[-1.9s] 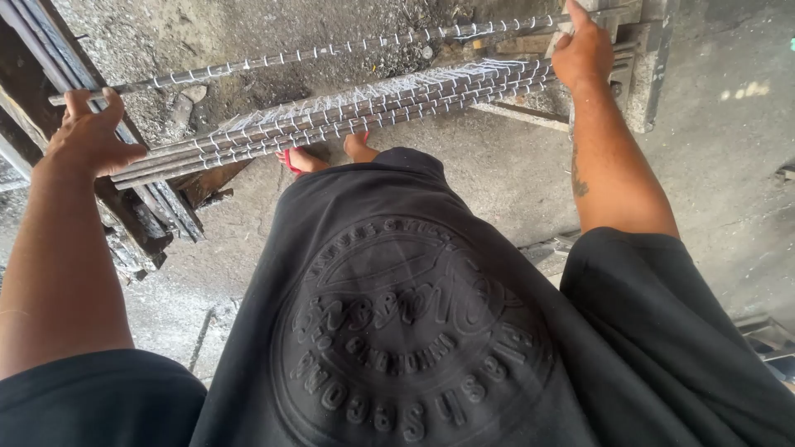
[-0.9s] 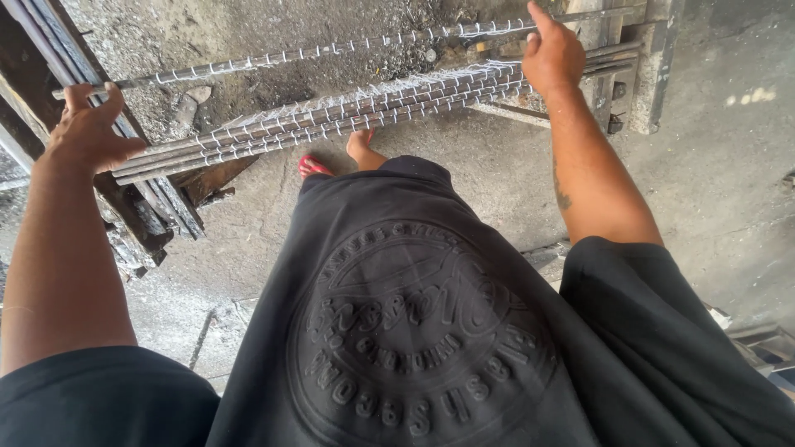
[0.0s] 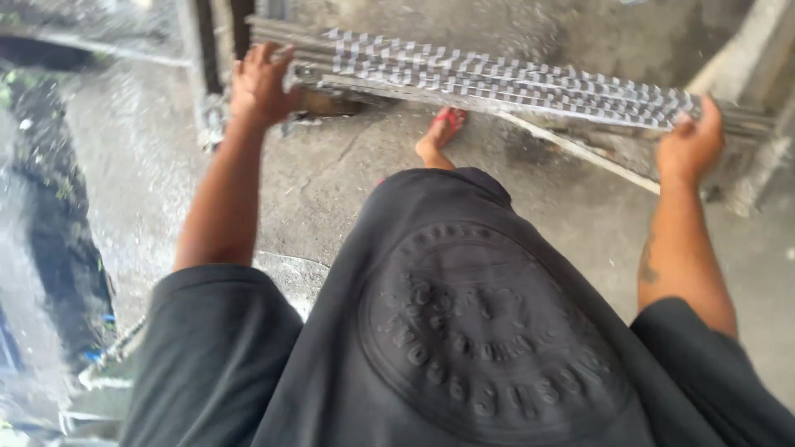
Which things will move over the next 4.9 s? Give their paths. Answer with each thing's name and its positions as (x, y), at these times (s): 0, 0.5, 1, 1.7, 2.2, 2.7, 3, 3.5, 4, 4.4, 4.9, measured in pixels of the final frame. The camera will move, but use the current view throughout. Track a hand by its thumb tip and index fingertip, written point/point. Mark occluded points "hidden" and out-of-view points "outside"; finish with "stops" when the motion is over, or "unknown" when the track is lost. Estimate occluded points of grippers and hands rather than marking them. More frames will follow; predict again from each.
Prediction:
thin rod with white wicks: hidden hidden hidden hidden hidden hidden hidden hidden outside outside (490, 53)
left hand: (299, 89)/(293, 47) (350, 299)/(346, 288) (339, 270)/(331, 256) (371, 286)/(366, 273) (342, 251)/(335, 239) (277, 202)/(282, 189) (279, 67)/(282, 54) outside outside outside (304, 24)/(307, 33)
right hand: (688, 119)/(704, 95) (523, 182)/(519, 177) outside (459, 22)/(458, 24) (467, 18)/(463, 19) (456, 94)/(453, 90) (539, 98)/(545, 79) outside outside (541, 41)/outside (510, 80)/(519, 55)

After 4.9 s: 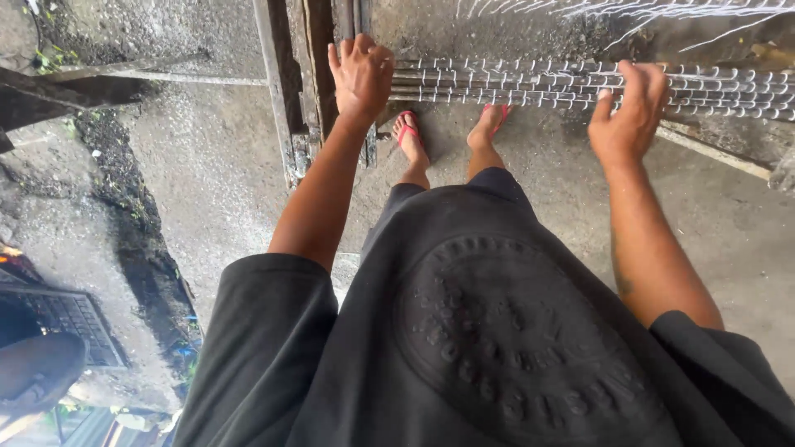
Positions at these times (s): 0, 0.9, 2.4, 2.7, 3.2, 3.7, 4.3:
thin rod with white wicks: (590, 67) (615, 70) (579, 58) (580, 58) (584, 57) (592, 72) hidden
left hand: (387, 58)/(388, 65) (392, 50)/(397, 35) (391, 91)/(397, 46) (393, 92)/(397, 45) (392, 92)/(397, 44) (395, 96)/(396, 56) outside
right hand: (609, 91)/(622, 66) (570, 157)/(573, 139) (455, 69)/(451, 36) (448, 71)/(438, 38) (518, 57)/(525, 27) (536, 73)/(542, 60) (464, 24)/(462, 11)

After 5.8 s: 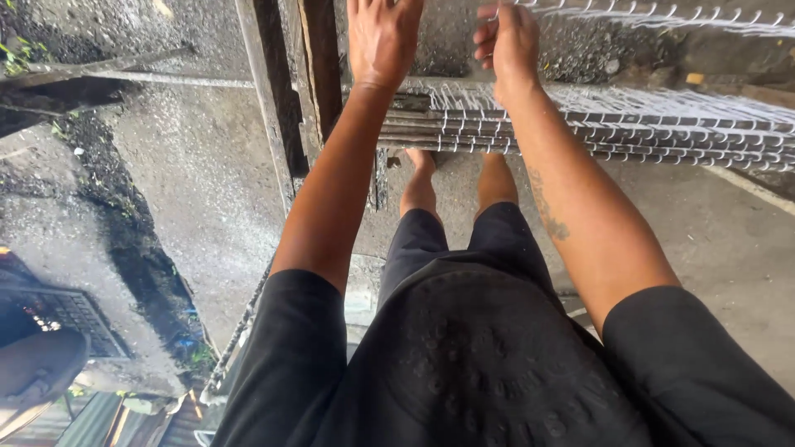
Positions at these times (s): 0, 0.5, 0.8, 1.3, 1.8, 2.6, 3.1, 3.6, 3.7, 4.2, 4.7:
thin rod with white wicks: (634, 17) outside (710, 3) (716, 1) (663, 6) outside outside outside outside (672, 1) outside
right hand: (504, 7)/(481, 15) (503, 1)/(474, 16) (492, 13)/(478, 9) (500, 6)/(471, 28) (460, 10)/(446, 35) (471, 2)/outside (512, 9)/(498, 27) outside/(498, 33) (496, 0)/(490, 22) (587, 12)/outside (537, 7)/(524, 34)

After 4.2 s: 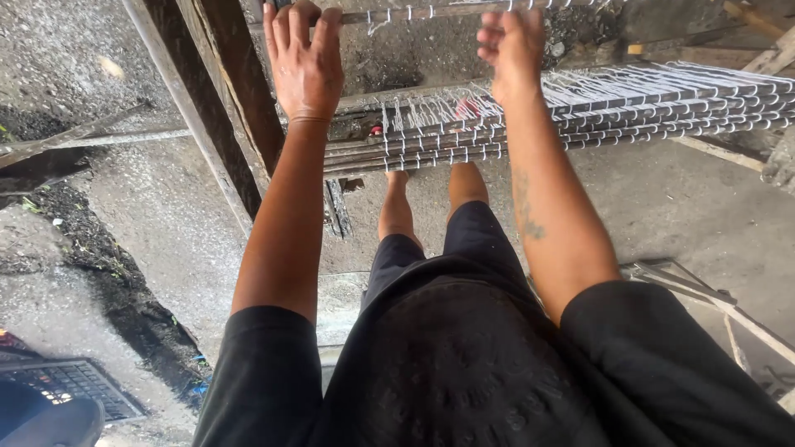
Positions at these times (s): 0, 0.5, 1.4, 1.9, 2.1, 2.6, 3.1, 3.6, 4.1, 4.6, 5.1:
thin rod with white wicks: (571, 3) (486, 11) (518, 10) (487, 15) (483, 14) (540, 6) (498, 14) (506, 16) (539, 9) (500, 15) (555, 9)
left hand: (327, 24)/(333, 14) (326, 27)/outside (336, 22)/(334, 16) stops
right hand: (504, 20)/(509, 1) (457, 22)/(451, 48) (538, 2)/(521, 5) (491, 18)/(484, 41) (489, 17)/(484, 36) outside/(563, 3) (529, 11)/(513, 39) (533, 5)/(527, 2) outside/(573, 22) (569, 11)/(558, 37) (589, 20)/(592, 4)

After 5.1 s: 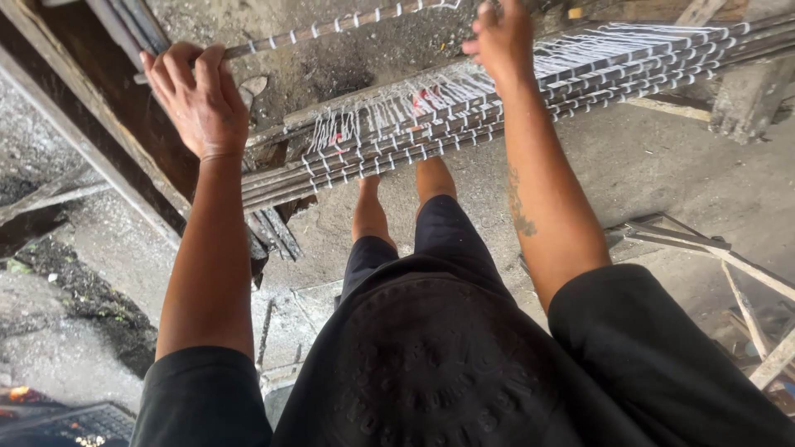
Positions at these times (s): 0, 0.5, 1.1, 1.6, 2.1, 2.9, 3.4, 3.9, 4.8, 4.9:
thin rod with white wicks: (441, 3) (438, 0) (430, 5) outside outside outside (512, 59) (511, 59) (498, 62) (500, 61)
left hand: (216, 57)/(217, 49) (217, 57)/(218, 52) (217, 57)/(218, 50) (215, 73)/(207, 52) (233, 109)/(221, 64) (235, 124)/(225, 63) (267, 174)/(257, 124) (284, 188)/(265, 129) (278, 198)/(267, 130) (278, 198)/(267, 130)
right hand: (488, 4)/outside outside/(498, 16) (496, 1)/(490, 4) outside outside/(519, 15) (595, 3)/outside (637, 39)/(639, 9) (638, 35)/(647, 4) (612, 45)/(596, 14) (603, 47)/(589, 16)

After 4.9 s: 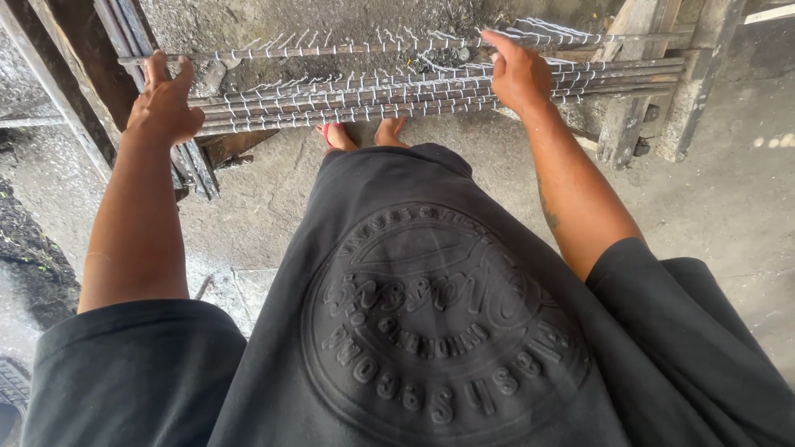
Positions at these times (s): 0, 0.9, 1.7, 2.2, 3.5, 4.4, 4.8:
right hand: (499, 59)/(488, 30) (542, 56)/(549, 20) (564, 51)/(572, 20) (555, 57)/(552, 26) (615, 61)/(616, 29) (603, 63)/(596, 31) (614, 68)/(613, 31)

